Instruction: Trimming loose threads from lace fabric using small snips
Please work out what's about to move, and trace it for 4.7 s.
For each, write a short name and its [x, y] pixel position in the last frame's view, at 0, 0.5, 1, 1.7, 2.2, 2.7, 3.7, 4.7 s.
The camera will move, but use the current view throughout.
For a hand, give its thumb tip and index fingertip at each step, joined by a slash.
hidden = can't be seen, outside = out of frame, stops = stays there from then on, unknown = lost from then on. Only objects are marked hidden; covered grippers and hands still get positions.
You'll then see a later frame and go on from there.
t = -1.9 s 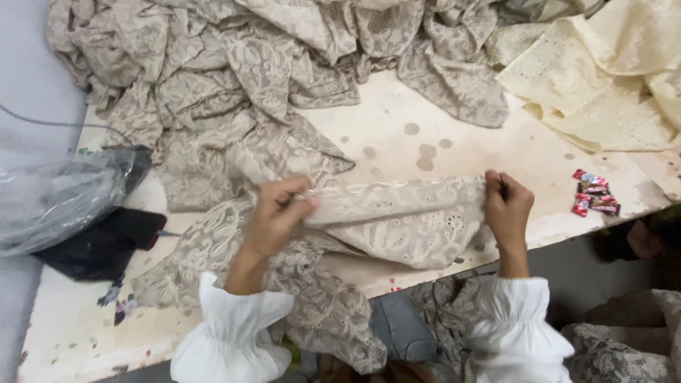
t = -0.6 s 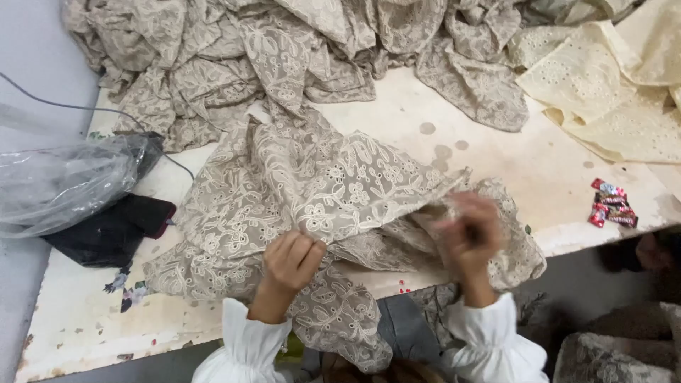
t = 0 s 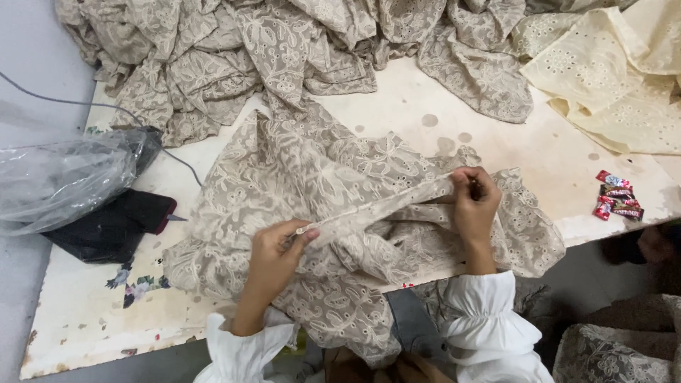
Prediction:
small black thread snips: [475, 188] [391, 224] [402, 238] [453, 239] [466, 226] [394, 245] [372, 238] [383, 244]
left hand: [312, 234]/[319, 230] [346, 231]/[345, 229] [349, 232]/[355, 234] [234, 220]/[241, 223] [332, 241]/[329, 238] [361, 244]/[357, 239] [361, 239]/[359, 238] [363, 241]/[364, 249]
right hand: [449, 171]/[448, 176] [371, 225]/[371, 218] [374, 224]/[372, 212] [425, 209]/[422, 223] [444, 205]/[438, 187] [359, 242]/[356, 235] [371, 239]/[378, 232] [378, 248]/[390, 240]

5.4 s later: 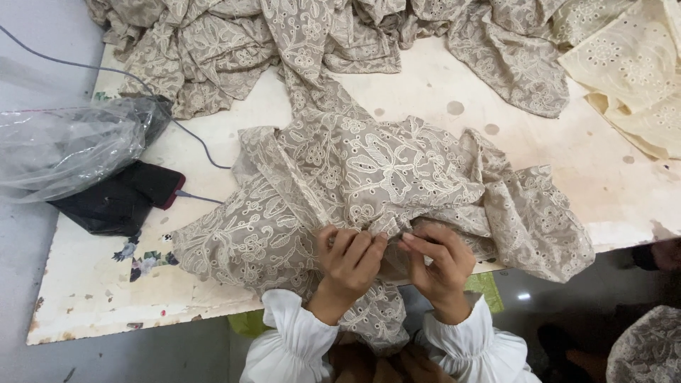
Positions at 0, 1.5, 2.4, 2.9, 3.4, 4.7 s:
beige embroidered lace garment: [372, 202] [388, 121] [402, 136] [383, 164] [380, 171] [382, 196]
small black thread snips: [408, 236] [527, 159] [542, 173] [556, 182] [567, 221] [505, 233]
left hand: [382, 230]/[383, 242] [332, 125]/[329, 109] [264, 73]/[265, 69] [259, 200]/[244, 200] [264, 236]/[268, 217] [308, 265]/[288, 301]
right hand: [403, 237]/[407, 237] [520, 138]/[526, 137] [545, 153]/[549, 153] [543, 161]/[547, 171] [543, 194]/[575, 188] [499, 221]/[495, 205]

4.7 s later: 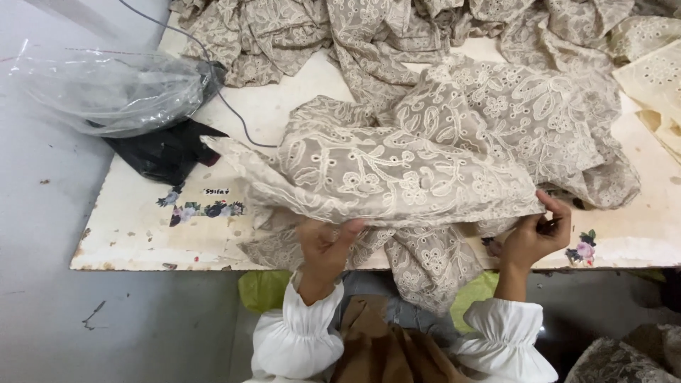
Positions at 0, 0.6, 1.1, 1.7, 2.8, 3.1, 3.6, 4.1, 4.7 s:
beige embroidered lace garment: [431, 170] [433, 170] [445, 171] [446, 163] [454, 160] [452, 159] [451, 162] [436, 179] [447, 128]
small black thread snips: [546, 224] [529, 258] [499, 255] [507, 263] [440, 246] [440, 246] [476, 282] [510, 185] [677, 97]
left hand: [354, 221]/[330, 253] [373, 223]/[379, 233] [356, 214]/[366, 225] [397, 228]/[389, 238] [406, 238]/[395, 249] [404, 240]/[398, 245] [373, 251]/[370, 240] [221, 254]/[198, 242] [274, 80]/[271, 75]
right hand: [541, 213]/[540, 196] [492, 229]/[502, 214] [481, 216]/[464, 221] [506, 246]/[481, 238] [427, 251]/[446, 237] [428, 245]/[446, 240] [462, 276]/[482, 267] [485, 163]/[508, 126] [638, 85]/[661, 90]

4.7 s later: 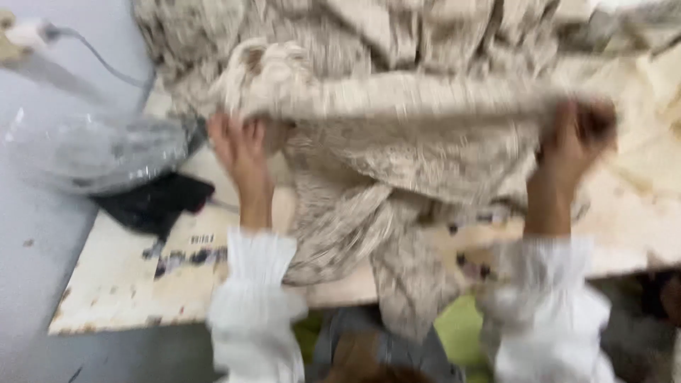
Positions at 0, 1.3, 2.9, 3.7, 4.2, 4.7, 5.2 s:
beige embroidered lace garment: [404, 160] [390, 214] [598, 337] hidden hidden hidden hidden
small black thread snips: [585, 122] [478, 202] hidden [380, 146] [413, 125] [397, 140] hidden
beige embroidered lace garment: [383, 27] [383, 27] [383, 27] outside outside [379, 83] [359, 155]
left hand: [251, 129]/[248, 125] [239, 247]/[216, 257] [399, 188]/[399, 176] [364, 11]/[362, 28] [357, 154]/[358, 163] unknown
right hand: [554, 114]/[573, 117] [476, 197]/[478, 189] [609, 337]/[585, 294] [386, 153]/[382, 136] [406, 120]/[407, 110] [380, 139]/[380, 126] [360, 238]/[352, 221]

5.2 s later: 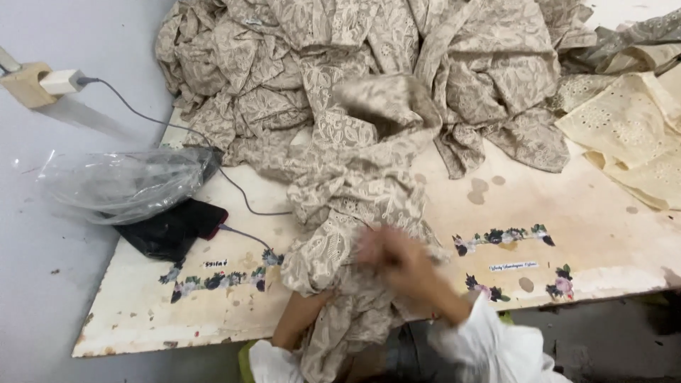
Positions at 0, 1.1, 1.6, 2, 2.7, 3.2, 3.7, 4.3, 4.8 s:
small black thread snips: hidden [444, 222] [563, 214] [436, 172] [427, 195] [446, 168] [451, 174] [474, 179] [454, 249]
beige embroidered lace garment: [356, 207] [343, 219] [376, 210] [367, 223] [373, 189] [375, 156] [351, 193] [368, 190] [368, 194]
left hand: [339, 283]/[326, 265] [348, 257]/[335, 238] [363, 194]/[338, 180] [296, 248]/[293, 245] unknown
right hand: [365, 272]/[356, 256] [435, 220]/[440, 212] [524, 190]/[547, 174] [430, 176]/[441, 154] [422, 208]/[410, 189] [427, 168]/[430, 160] [446, 171]/[443, 157] [458, 176]/[452, 159] [426, 250]/[420, 230]

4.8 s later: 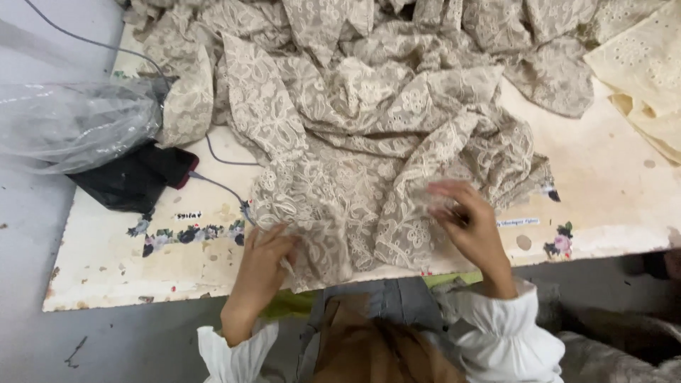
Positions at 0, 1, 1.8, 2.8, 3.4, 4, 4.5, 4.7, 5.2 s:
small black thread snips: [458, 216] [486, 228] [483, 234] [498, 215] [479, 237] [452, 216] [454, 224] [448, 232] [439, 214]
beige embroidered lace garment: [362, 160] [386, 166] [385, 152] [363, 149] [362, 147] [362, 141] stops
left hand: [279, 265]/[293, 268] [436, 234]/[432, 234] [421, 207]/[419, 232] [397, 211]/[394, 190] [410, 232]/[416, 230] [398, 229]/[401, 224] [405, 233]/[401, 230] [407, 227]/[401, 232] [397, 222]/[389, 219]
right hand: [425, 215]/[421, 192] [454, 218]/[460, 207] [447, 227]/[452, 223] [467, 196]/[477, 192] [442, 233]/[456, 205] [444, 237]/[443, 205] [430, 228]/[438, 213] [412, 220]/[421, 206] [435, 221]/[452, 206]

